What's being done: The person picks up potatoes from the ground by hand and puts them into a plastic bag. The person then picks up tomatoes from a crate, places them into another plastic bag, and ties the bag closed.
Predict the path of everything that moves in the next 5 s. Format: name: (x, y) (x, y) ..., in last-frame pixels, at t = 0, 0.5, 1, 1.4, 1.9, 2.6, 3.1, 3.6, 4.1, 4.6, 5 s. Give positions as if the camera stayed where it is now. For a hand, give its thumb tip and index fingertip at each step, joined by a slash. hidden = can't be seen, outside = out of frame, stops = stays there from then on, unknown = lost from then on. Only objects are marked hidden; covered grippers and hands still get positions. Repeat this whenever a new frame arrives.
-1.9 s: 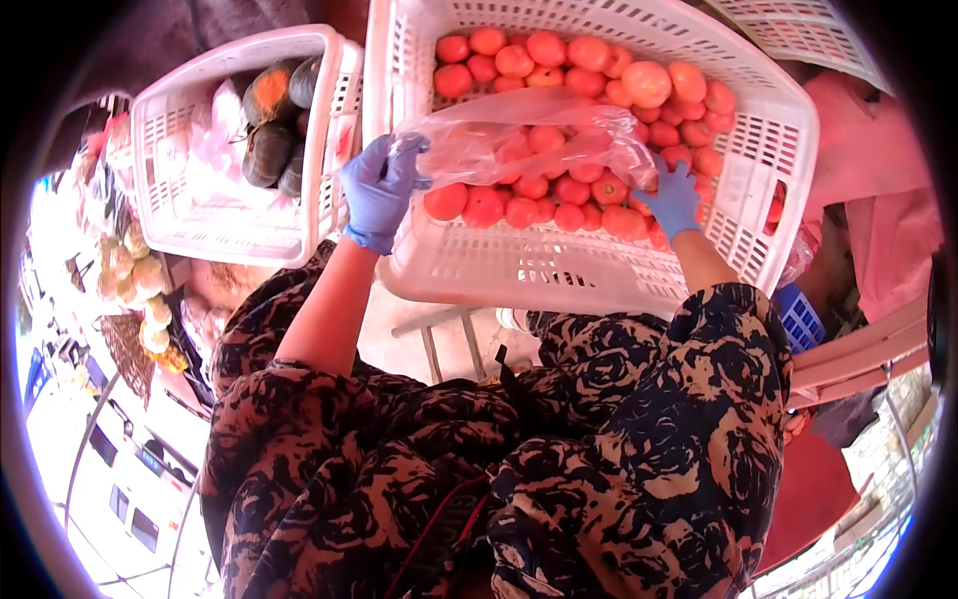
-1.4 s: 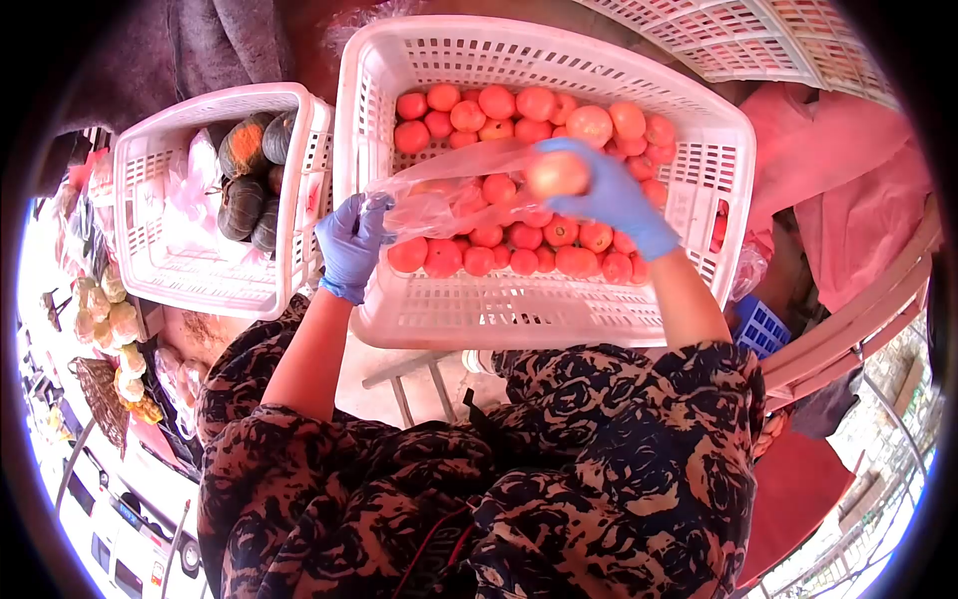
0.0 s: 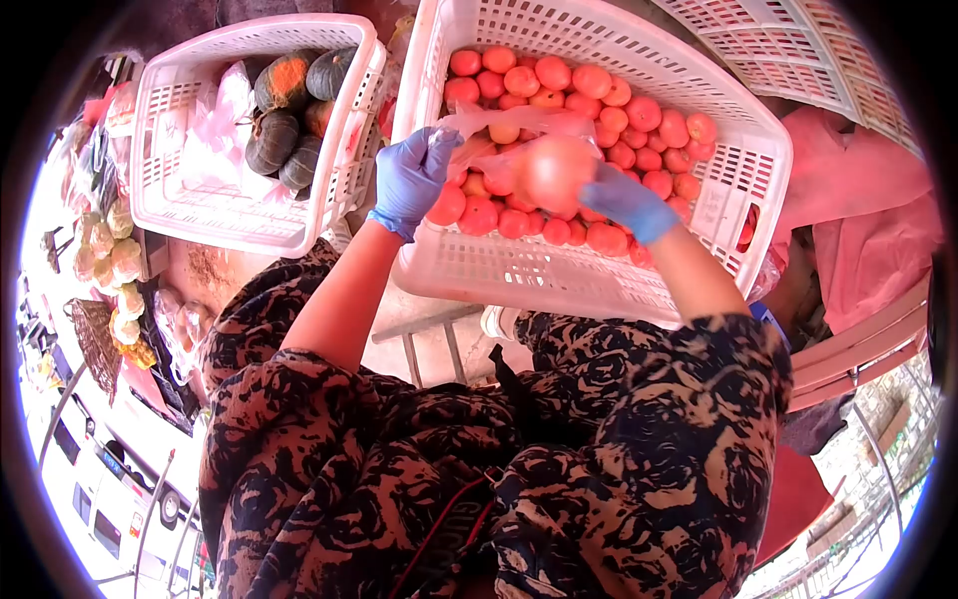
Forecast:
clear plastic bag: (509, 142) (518, 147) (530, 140) (544, 136) (562, 126) (562, 106) (548, 111) (544, 111) (531, 110) stops
red tomato: (477, 216) (484, 213) (491, 209) (499, 206) (475, 123) hidden hidden hidden hidden hidden hidden
red tomato: hidden hidden hidden hidden hidden hidden (650, 106) (646, 124) (588, 149) hidden hidden
left hand: (445, 135)/(450, 138) (445, 135)/(450, 134) (452, 131)/(458, 131) (460, 128)/(464, 124) (465, 115)/(469, 105) (471, 124)/(480, 113) (461, 129)/(469, 115) stops
right hand: (575, 191)/(550, 151) (463, 217)/(483, 198) (429, 201)/(477, 177) (511, 189)/(492, 193) (460, 144)/(487, 106) (650, 115)/(667, 93) (642, 113)/(669, 102) (640, 133)/(661, 112) (596, 142)/(577, 143) (605, 140)/(616, 128) (586, 180)/(581, 168)

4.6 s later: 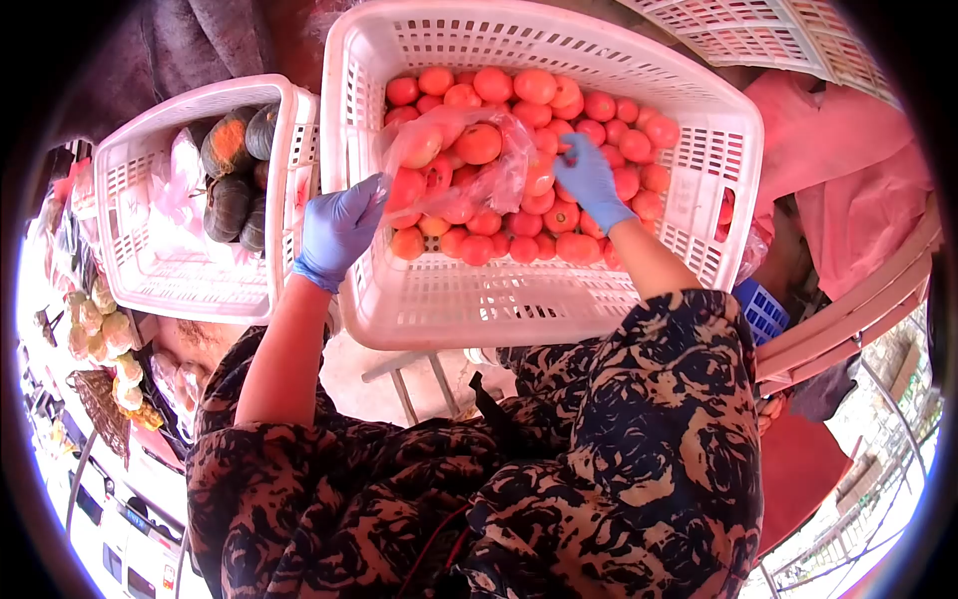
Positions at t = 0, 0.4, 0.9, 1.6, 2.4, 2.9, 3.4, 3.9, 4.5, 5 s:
clear plastic bag: (454, 162) (450, 170) (480, 162) (482, 168) (438, 182) (412, 210) (432, 198) (481, 255) (662, 290) (709, 496)
red tomato: hidden (547, 209) (474, 152) hidden hidden hidden hidden hidden hidden hidden
red tomato: hidden hidden hidden (626, 184) (475, 212) (428, 181) (436, 188) hidden hidden hidden
left hand: (379, 197)/(382, 181) (383, 194)/(384, 177) (385, 192)/(391, 171) (380, 198)/(387, 179) (379, 208)/(380, 187) (377, 209)/(378, 196) (375, 212)/(377, 200) (391, 188)/(403, 192) (595, 206)/(591, 182) (396, 521)/(393, 484)
right hand: (551, 160)/(562, 144) (535, 209)/(530, 194) (528, 156)/(514, 167) (637, 192)/(646, 173) (479, 225)/(487, 231) (513, 211)/(520, 215) (529, 182)/(529, 191) (559, 216)/(540, 220) (742, 200)/(673, 179) (719, 505)/(687, 475)

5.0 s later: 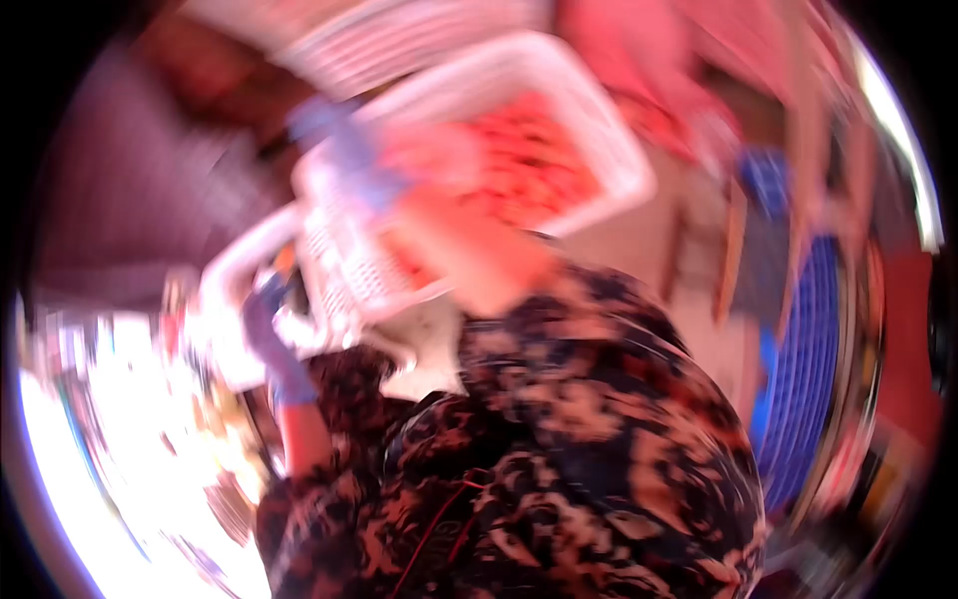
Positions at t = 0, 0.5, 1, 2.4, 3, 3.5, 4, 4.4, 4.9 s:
clear plastic bag: (427, 162) (266, 568) outside (441, 583) (446, 551) hidden hidden hidden hidden
bundle of plastic bags: (278, 302) (278, 302) (278, 302) (278, 302) (278, 302) (278, 302) (276, 298) (205, 247) (257, 255)
left hand: (276, 291)/(282, 274) outside/(205, 595) outside/(318, 598) (448, 544)/(449, 535) (371, 534)/(373, 526) (269, 315)/(260, 299) (251, 301)/(255, 303) (145, 299)/(144, 286) (204, 249)/(210, 239)
right hand: (346, 141)/(336, 154) (130, 571)/(112, 503) outside (335, 282)/(343, 278) (368, 272)/(390, 260) (355, 268)/(370, 265) (351, 263)/(365, 259) (310, 238)/(325, 227) (264, 251)/(261, 236)

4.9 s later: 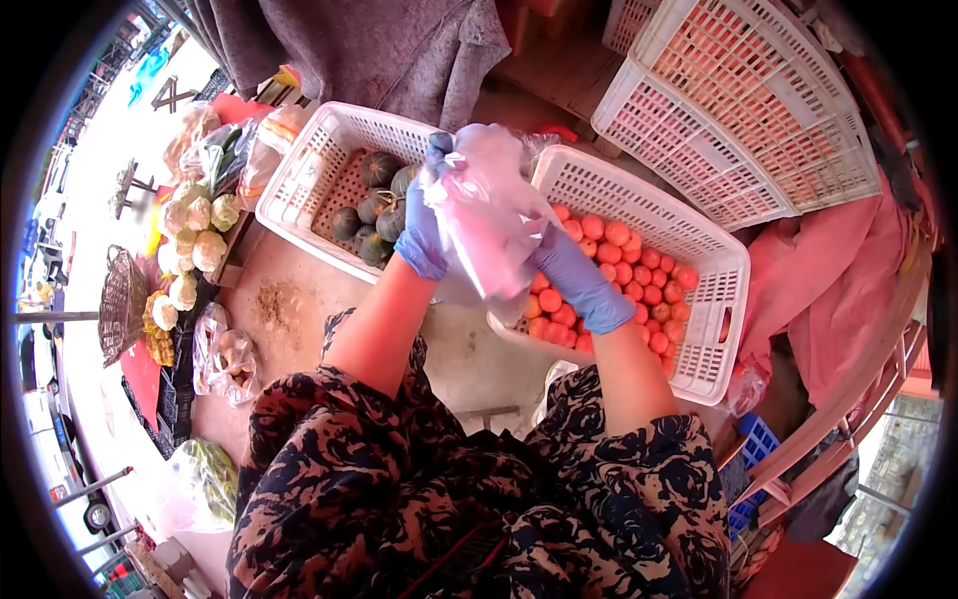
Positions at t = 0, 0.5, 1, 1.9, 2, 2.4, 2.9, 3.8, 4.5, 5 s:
clear plastic bag: hidden (587, 186) (582, 222) (687, 215) (680, 234) (637, 263) (549, 217) (549, 208) (579, 204) (545, 236)
bundle of plastic bags: (482, 217) (486, 206) (500, 213) (451, 225) (453, 233) (400, 224) stops
left hand: (443, 152)/(464, 154) (446, 126)/(472, 127) (501, 152)/(520, 147) (460, 175)/(454, 150) (472, 177)/(465, 143) (598, 267)/(594, 186) (452, 144)/(464, 147) (429, 144)/(400, 134) (476, 199)/(460, 191) (543, 218)/(547, 192)
right hand: (517, 242)/(514, 217) (630, 199)/(619, 194) (575, 239)/(563, 229) (751, 207)/(745, 209) (741, 203)/(731, 204) (586, 214)/(576, 213) (646, 212)/(633, 215) (613, 210)/(618, 216) (688, 196)/(682, 204) (560, 241)/(560, 218)

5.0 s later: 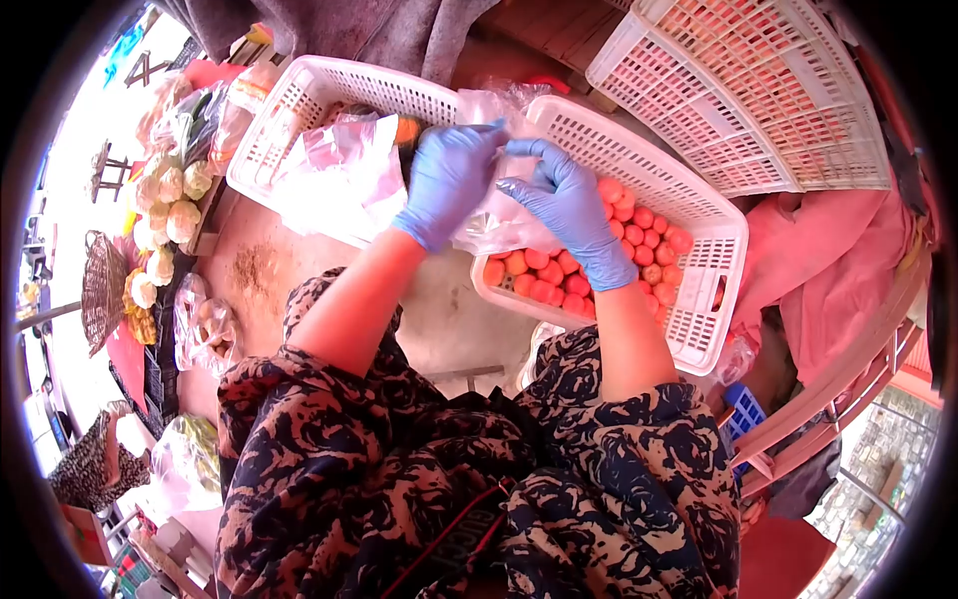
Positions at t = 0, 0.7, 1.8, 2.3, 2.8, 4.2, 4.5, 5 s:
clear plastic bag: (497, 180) (496, 136) (427, 144) (448, 114) (412, 144) (396, 131) (376, 132) (340, 163)
pair of red tomatoes: hidden hidden (543, 241) (540, 217) (534, 181) hidden hidden hidden
red tomato: hidden hidden hidden hidden hidden (514, 249) (534, 226) (359, 156)
left hand: (497, 161)/(501, 133) (346, 88)/(369, 85) (331, 110)/(345, 98) (357, 88)/(384, 89) (352, 122)/(366, 126) (329, 101)/(333, 95) (325, 109)/(338, 106) (317, 129)/(335, 124)
right hand: (510, 184)/(512, 160) (615, 160)/(623, 163) (545, 227)/(534, 233) (489, 237)/(491, 229) (540, 176)/(523, 188) (512, 225)/(543, 223) (529, 216)/(534, 221) (344, 171)/(350, 157)

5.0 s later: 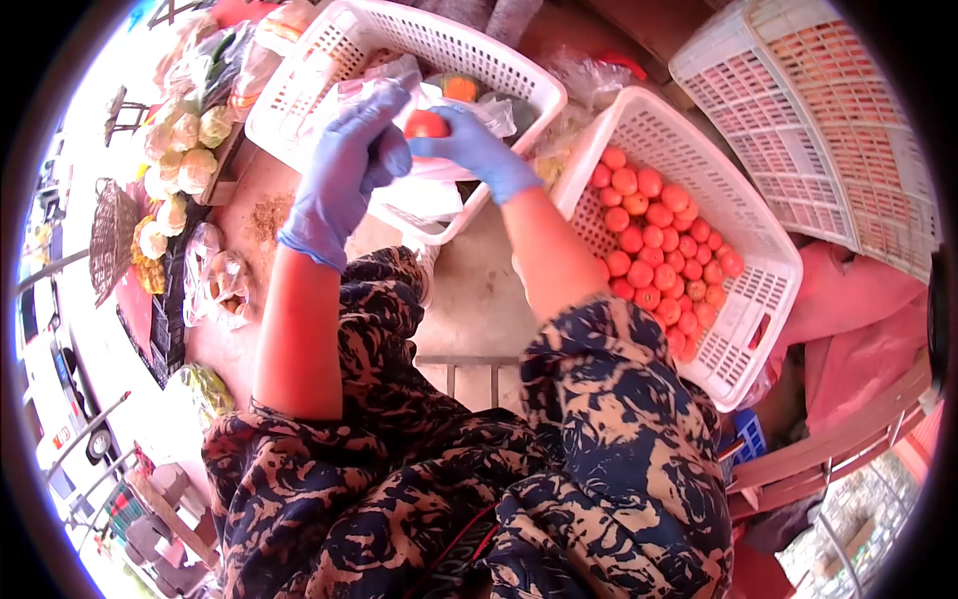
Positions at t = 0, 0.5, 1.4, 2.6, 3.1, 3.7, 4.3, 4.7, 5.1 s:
clear plastic bag: (419, 150) (456, 154) (499, 117) (432, 176) (480, 145) (477, 136) (412, 165) (392, 180) (449, 164)
yellow-orange tomato: (576, 238) (576, 238) (576, 238) hidden hidden hidden (557, 172) hidden hidden
left hand: (389, 95)/(412, 88) (364, 97)/(380, 89) (417, 64)/(430, 63) (348, 141)/(371, 122) (388, 97)/(400, 92) (396, 92)/(408, 90) (365, 142)/(377, 130) (330, 143)/(343, 136) (357, 142)/(369, 128)
right hand: (409, 149)/(413, 126) (604, 217)/(606, 221) (560, 206)/(573, 184) (619, 154)/(592, 161) (569, 278)/(566, 269) (546, 266)/(550, 247) (583, 185)/(572, 146) (417, 157)/(403, 137) (613, 277)/(612, 253)

